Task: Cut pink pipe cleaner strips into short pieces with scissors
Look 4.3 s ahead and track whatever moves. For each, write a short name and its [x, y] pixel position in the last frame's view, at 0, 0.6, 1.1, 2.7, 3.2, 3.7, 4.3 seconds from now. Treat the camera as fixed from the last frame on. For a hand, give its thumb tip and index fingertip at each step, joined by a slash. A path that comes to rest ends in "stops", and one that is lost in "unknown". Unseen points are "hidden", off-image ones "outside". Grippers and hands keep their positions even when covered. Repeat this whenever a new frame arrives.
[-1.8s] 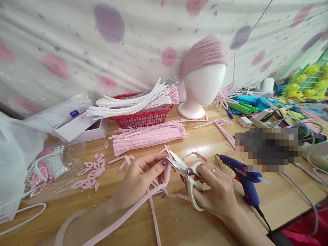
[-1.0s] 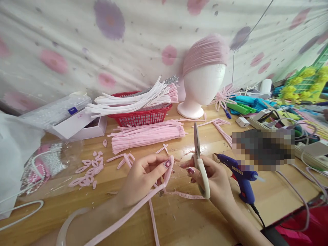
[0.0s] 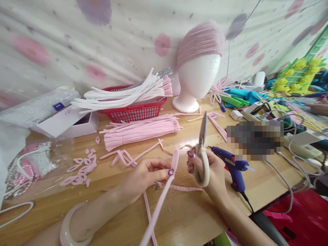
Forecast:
white-handled scissors: [200, 149] [186, 160] [183, 164] [176, 173] [174, 175] [175, 176] [172, 157]
long pink pipe cleaner with folded end: [160, 204] [124, 195] [135, 196] hidden hidden hidden [162, 196]
left hand: [174, 174]/[172, 173] [169, 171]/[168, 173] [164, 168]/[162, 167] unknown
right hand: [186, 154]/[191, 160] [185, 166]/[195, 174] [182, 169]/[189, 173] [175, 176]/[182, 180] [174, 176]/[182, 185] [177, 178]/[186, 188] [158, 168]/[166, 168]

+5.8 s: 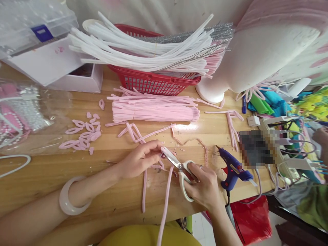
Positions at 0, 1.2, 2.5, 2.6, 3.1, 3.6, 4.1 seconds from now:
white-handled scissors: [181, 167] [182, 161] [185, 166] [182, 166] [182, 167] [187, 168] [183, 169]
long pink pipe cleaner with folded end: [167, 195] [174, 193] [168, 191] [165, 191] [164, 194] stops
left hand: [165, 156]/[167, 157] [165, 149]/[164, 150] [168, 156]/[166, 157] [169, 157]/[168, 157] [169, 160]/[172, 160] stops
right hand: [185, 175]/[194, 182] [181, 166]/[194, 175] [180, 171]/[192, 179] [179, 172]/[192, 179] [183, 171]/[195, 181] [184, 172]/[197, 181] [179, 173]/[195, 182]

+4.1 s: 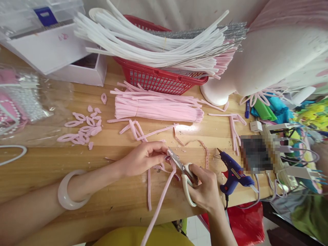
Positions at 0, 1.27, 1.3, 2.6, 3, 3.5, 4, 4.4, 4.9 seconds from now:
white-handled scissors: [184, 170] [192, 160] [191, 160] [201, 156] [183, 174] [178, 170] [179, 170] [180, 168] [179, 167]
long pink pipe cleaner with folded end: [163, 195] [173, 191] [172, 191] [156, 141] [126, 123] [122, 131] [121, 128] [128, 119] [128, 118]
left hand: [169, 158]/[174, 160] [170, 153]/[161, 155] [170, 153]/[162, 155] [170, 151]/[170, 151] [165, 140]/[163, 142] [166, 141]/[166, 146] [166, 141]/[165, 147] [164, 141]/[166, 143] [162, 142]/[163, 143]
right hand: [179, 175]/[196, 185] [196, 171]/[202, 175] [196, 170]/[202, 175] [180, 153]/[182, 157] [176, 178]/[189, 186] [174, 175]/[184, 187] [178, 175]/[187, 188] stops

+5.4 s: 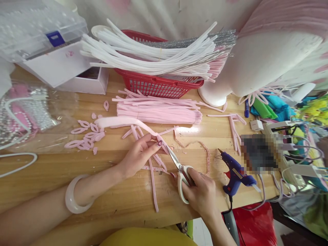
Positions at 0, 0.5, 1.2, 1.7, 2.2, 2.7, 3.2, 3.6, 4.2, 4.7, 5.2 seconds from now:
white-handled scissors: [181, 169] [183, 173] [180, 172] [180, 173] [179, 173] [181, 172] [180, 172] [180, 171] [195, 169] [195, 164] [187, 167]
long pink pipe cleaner with folded end: [131, 121] [122, 138] [120, 144] [122, 135] [121, 137] [121, 137] [120, 142] [119, 142] [153, 110] [150, 113] [136, 117]
right hand: [180, 174]/[190, 188] [177, 181]/[190, 189] [176, 179]/[189, 189] [177, 181]/[189, 189] [175, 179]/[188, 190] [176, 179]/[189, 187] [176, 179]/[190, 188] [177, 176]/[190, 189] [189, 175]/[203, 187] [198, 171]/[205, 179] [183, 174]/[198, 184]

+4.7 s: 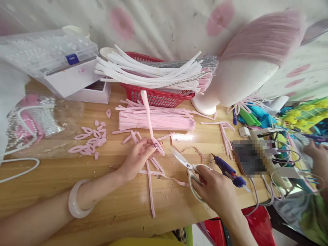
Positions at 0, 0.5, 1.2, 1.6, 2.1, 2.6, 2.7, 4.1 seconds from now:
white-handled scissors: [190, 167] [183, 170] [177, 169] [177, 169] [179, 173] [179, 172] [179, 171] [203, 165]
long pink pipe cleaner with folded end: [149, 120] [137, 123] [122, 146] [122, 139] [124, 150] [124, 151] [124, 148] [153, 127]
left hand: [158, 144]/[158, 145] [160, 145]/[158, 147] [162, 147]/[163, 150] [162, 147]/[162, 149] [164, 149]/[166, 154] [165, 151]/[167, 152] [166, 152]/[167, 154] [163, 151]/[160, 152]
right hand: [194, 175]/[200, 182] [180, 177]/[194, 185] [178, 176]/[187, 186] [180, 175]/[187, 186] [176, 179]/[189, 187] [177, 177]/[190, 187] [177, 177]/[190, 187] [193, 172]/[199, 181]

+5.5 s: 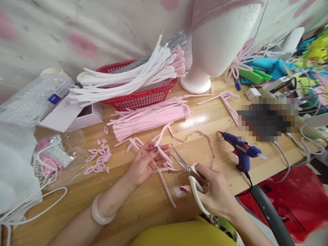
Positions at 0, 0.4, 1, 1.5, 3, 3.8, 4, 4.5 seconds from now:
white-handled scissors: [190, 172] [186, 171] [187, 171] [186, 170] [213, 150] [209, 151] [209, 152] [204, 151]
long pink pipe cleaner with folded end: [162, 134] [161, 136] [161, 136] [161, 137] [155, 131] [159, 135] [158, 131] [156, 131]
left hand: [159, 149]/[156, 148] [160, 150]/[157, 150] [161, 150]/[157, 150] [161, 149]/[157, 149] [157, 137]/[155, 138] [171, 148]/[168, 147] [172, 148]/[169, 147] [170, 146]/[167, 142]
right hand: [185, 185]/[202, 186] [187, 178]/[201, 187] [188, 176]/[201, 184] [190, 175]/[201, 184] [188, 168]/[194, 161] [182, 158]/[190, 157] [184, 157]/[191, 157] [179, 158]/[188, 156]

